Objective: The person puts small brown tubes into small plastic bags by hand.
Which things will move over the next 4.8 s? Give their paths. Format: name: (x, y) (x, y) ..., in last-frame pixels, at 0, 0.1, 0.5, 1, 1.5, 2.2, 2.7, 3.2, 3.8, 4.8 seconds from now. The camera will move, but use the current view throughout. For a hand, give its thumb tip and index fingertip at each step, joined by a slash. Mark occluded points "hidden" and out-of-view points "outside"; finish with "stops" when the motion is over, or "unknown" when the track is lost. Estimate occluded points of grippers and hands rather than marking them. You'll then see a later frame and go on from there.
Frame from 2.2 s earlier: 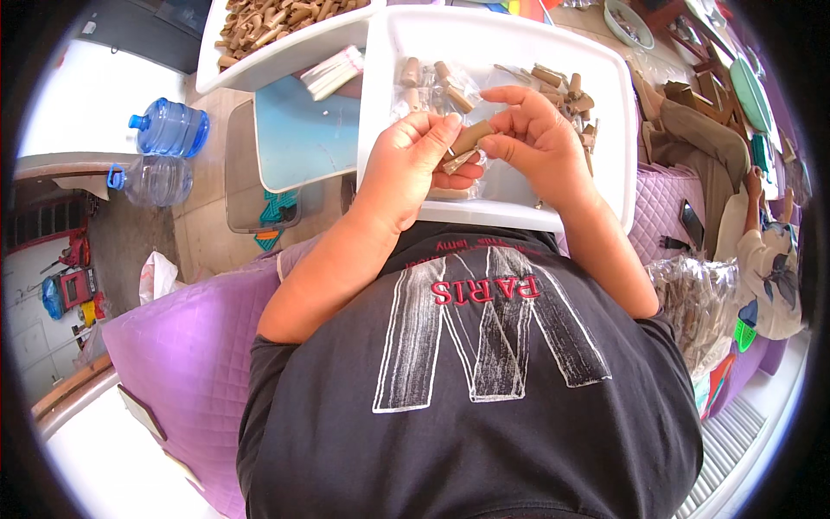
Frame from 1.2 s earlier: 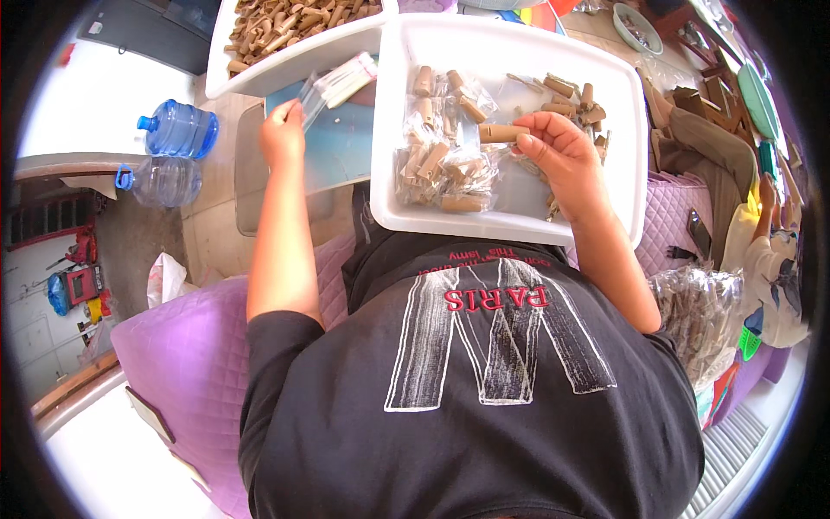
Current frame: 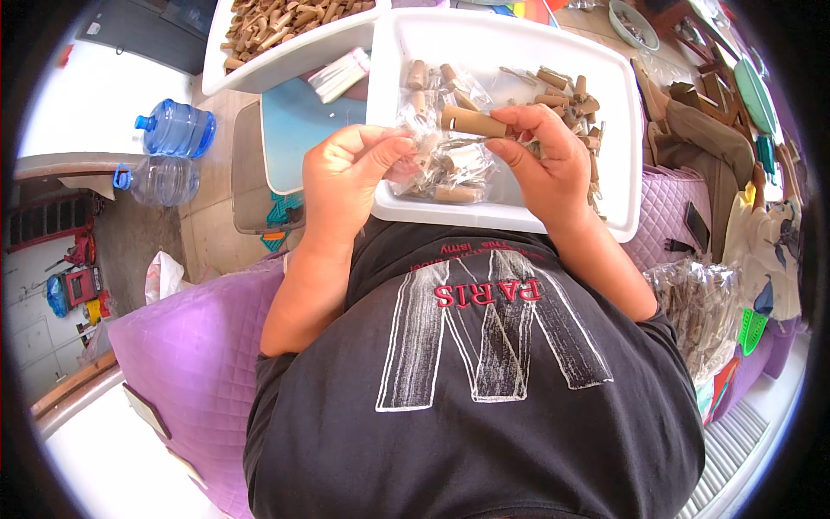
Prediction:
small brown tube with metal parts: (475, 123) (472, 131) (466, 154) (461, 155) (446, 166) (449, 172) (451, 174) (461, 174) (456, 177) (428, 163)
small clear plastic bag: (407, 153) (418, 154) (438, 165) (448, 168) (450, 163) (450, 171) (455, 174) (468, 174) (463, 175) (432, 158)
left hand: (408, 143)/(405, 137) (416, 150)/(413, 140) (450, 173)/(444, 147) (459, 171)/(453, 153) (449, 149)/(445, 137) (439, 147)/(436, 141) (442, 145)/(447, 139) (452, 153)/(456, 148) (431, 143)/(443, 137) (412, 149)/(421, 134)
right hand: (494, 143)/(497, 116) (493, 145)/(493, 119) (489, 155)/(481, 133) (478, 153)/(482, 142) (473, 155)/(464, 137) (473, 156)/(471, 146) (478, 140)/(475, 126) (535, 74)/(518, 81) (483, 142)/(478, 141) (537, 120)/(530, 118)

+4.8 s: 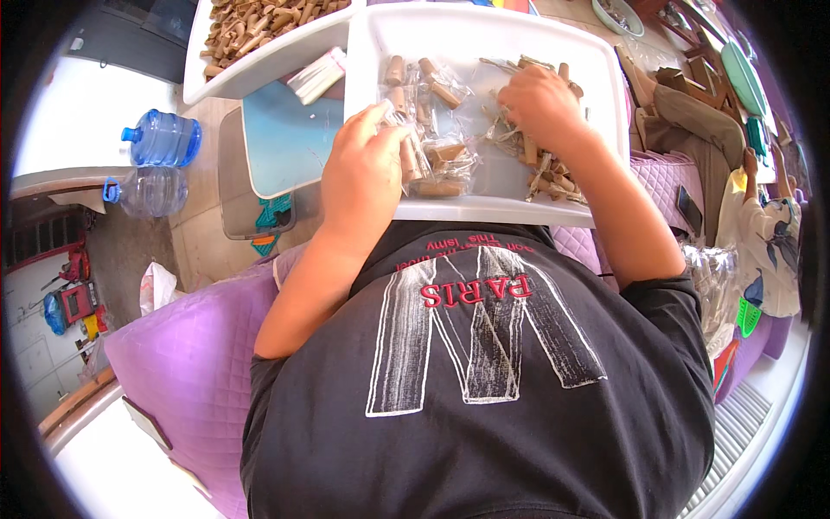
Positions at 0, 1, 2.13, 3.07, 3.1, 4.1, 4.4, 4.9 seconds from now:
small brown tube with metal parts: hidden (469, 121) (482, 111) (468, 97) (464, 97) (433, 156) (418, 169) (421, 167)
small clear plastic bag: hidden hidden (308, 82) (318, 120) (325, 118) (419, 172) (423, 170) (429, 167)
left hand: (392, 145)/(400, 129) (495, 142)/(472, 97) (304, 74)/(304, 74) (296, 114)/(297, 116) (309, 116)/(309, 120) (426, 159)/(430, 146) (423, 147)/(428, 135) (420, 135)/(429, 126)
right hand: (519, 109)/(512, 107) (531, 78)/(522, 79) (498, 118)/(488, 98) (485, 113)/(485, 88) (483, 112)/(484, 85) (450, 163)/(436, 133) (447, 153)/(445, 127) (459, 124)/(452, 94)

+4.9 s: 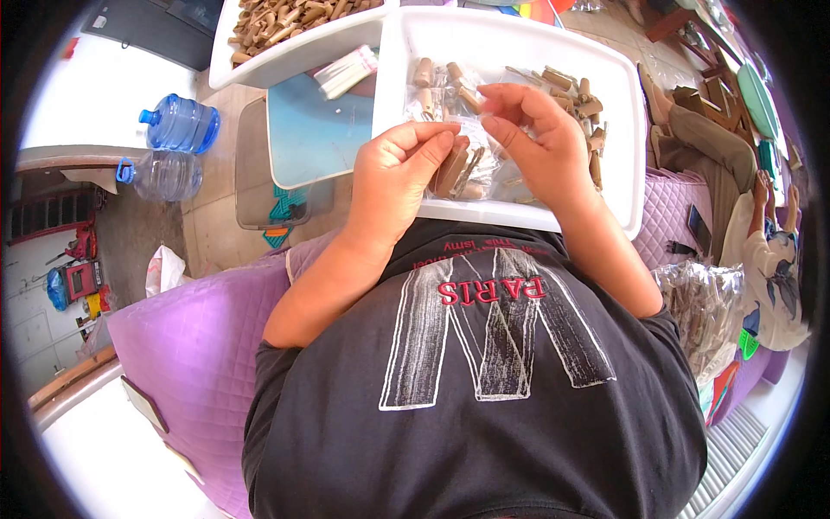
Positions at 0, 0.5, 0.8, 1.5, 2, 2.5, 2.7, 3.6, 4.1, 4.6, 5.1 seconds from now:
small brown tube with metal parts: (450, 166) (461, 177) (445, 162) (462, 169) (438, 113) hidden hidden (424, 90) stops
small clear plastic bag: (458, 167) (468, 177) (451, 159) (462, 169) (446, 114) hidden hidden (428, 91) stops
small brown tube with metal parts: hidden hidden hidden hidden hidden hidden (512, 90) (490, 135) (497, 126) (480, 138) (501, 124)
small clear plastic bag: hidden hidden hidden hidden hidden hidden hidden hidden hidden (312, 91) (316, 114)
left hand: (450, 136)/(457, 128) (460, 145)/(465, 140) (427, 130)/(434, 123) (424, 135)/(436, 141) (427, 93)/(430, 81) (433, 85)/(431, 62) (483, 111)/(469, 75) (475, 122)/(487, 129) (325, 77)/(297, 83) (309, 88)/(306, 94) (308, 124)/(306, 128)
right hand: (488, 128)/(483, 99) (480, 113)/(483, 112) (534, 88)/(518, 86) (486, 129)/(482, 128) (557, 88)/(550, 81) (563, 105)/(555, 94) (564, 84)/(555, 77) (510, 142)/(499, 119) (515, 136)/(503, 112) (497, 145)/(487, 124) (522, 132)/(502, 109)

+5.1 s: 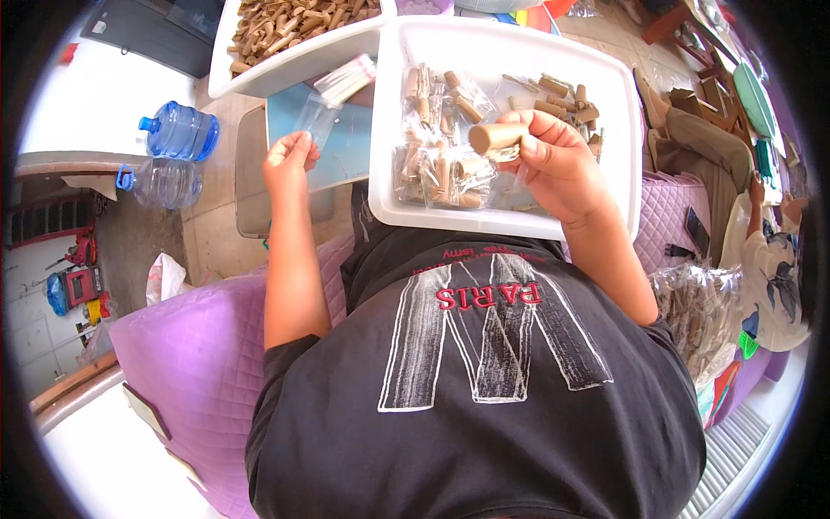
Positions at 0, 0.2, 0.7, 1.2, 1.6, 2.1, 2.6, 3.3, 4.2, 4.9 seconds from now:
small brown tube with metal parts: (498, 135) (535, 111) (529, 109) (474, 145) (469, 163) (456, 162) (455, 166) (438, 152) (444, 167) (450, 175)
small clear plastic bag: (315, 123) (315, 135) (357, 153) (414, 173) (431, 174) (444, 183) (446, 185) (440, 172) (448, 176) (452, 175)
left hand: (307, 134)/(305, 138) (305, 150)/(304, 152) (363, 157)/(360, 162) (412, 174)/(407, 165) (457, 186)/(452, 159) (463, 182)/(464, 165) (467, 184)/(471, 168) (444, 169)/(446, 154) (455, 179)/(455, 158) (352, 131)/(334, 118)
right hand: (519, 142)/(500, 120) (560, 135)/(525, 118) (560, 129)/(532, 109) (502, 160)/(496, 132) (493, 168)/(480, 143) (489, 159)/(476, 127) (486, 159)/(484, 134) (539, 210)/(540, 207) (478, 164)/(475, 151) (468, 148)/(466, 142)

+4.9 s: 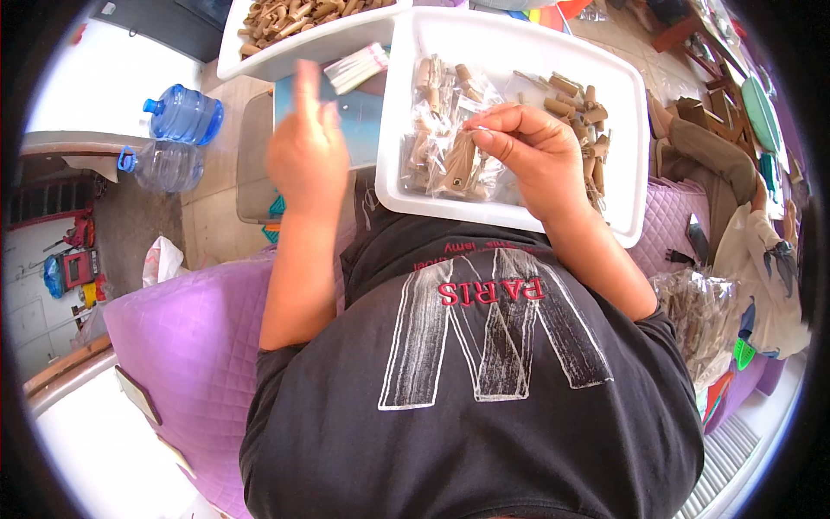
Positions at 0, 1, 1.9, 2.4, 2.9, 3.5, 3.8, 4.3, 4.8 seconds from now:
small brown tube with metal parts: (459, 163) (464, 166) (468, 166) (469, 165) (435, 123) hidden hidden hidden hidden
small clear plastic bag: (462, 163) (468, 163) (474, 165) (473, 167) (441, 126) hidden hidden hidden hidden
small brown tube with metal parts: hidden hidden hidden hidden hidden hidden (521, 115) (475, 147) (500, 128)
left hand: (361, 116)/(343, 103) (451, 127)/(457, 122) (445, 135)/(449, 132) (433, 134)/(442, 139) (417, 116)/(414, 101) (341, 104)/(310, 75) (416, 107)/(399, 78) (463, 135)/(460, 123) (330, 64)/(310, 68)
right hand: (478, 137)/(477, 131) (485, 131)/(486, 115) (492, 124)/(483, 125) (503, 122)/(497, 127) (540, 90)/(537, 84) (550, 105)/(548, 99) (512, 105)/(518, 90) (487, 124)/(481, 108) (524, 105)/(513, 101)

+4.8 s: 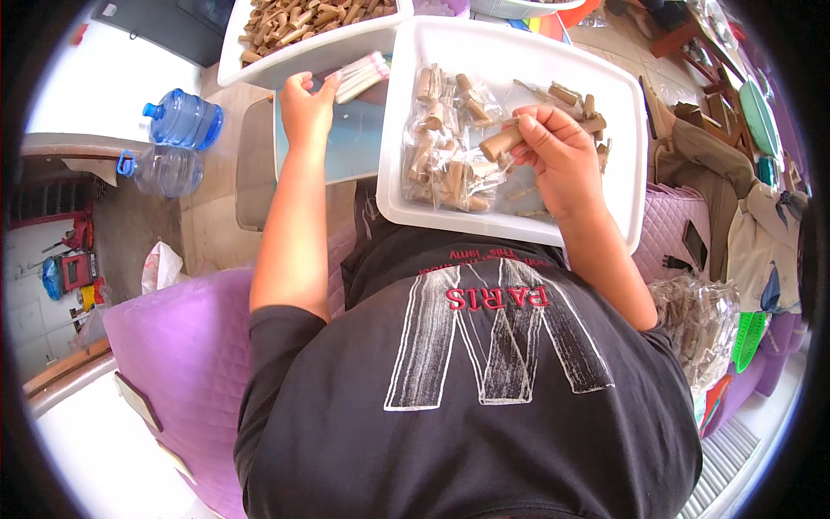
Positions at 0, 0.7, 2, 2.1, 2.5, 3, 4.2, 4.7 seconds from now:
small brown tube with metal parts: (502, 141) (494, 160) (488, 150) (485, 148) (492, 169) (475, 154) (465, 160) (455, 152)
small clear plastic bag: hidden (321, 77) (415, 155) (424, 162) (431, 169) (439, 164) (453, 160) (448, 155)
left hand: (334, 73)/(314, 76) (313, 93)/(310, 91) (405, 145)/(400, 150) (416, 154)/(412, 156) (424, 154)/(419, 155) (448, 174)/(447, 163) (470, 168)/(460, 137) (461, 166)/(432, 114)
right hand: (526, 119)/(515, 115) (513, 138)/(505, 130) (498, 124)/(494, 114) (500, 122)/(492, 113) (502, 146)/(491, 135) (501, 144)/(494, 128) (490, 151)/(482, 134) (486, 159)/(490, 146)

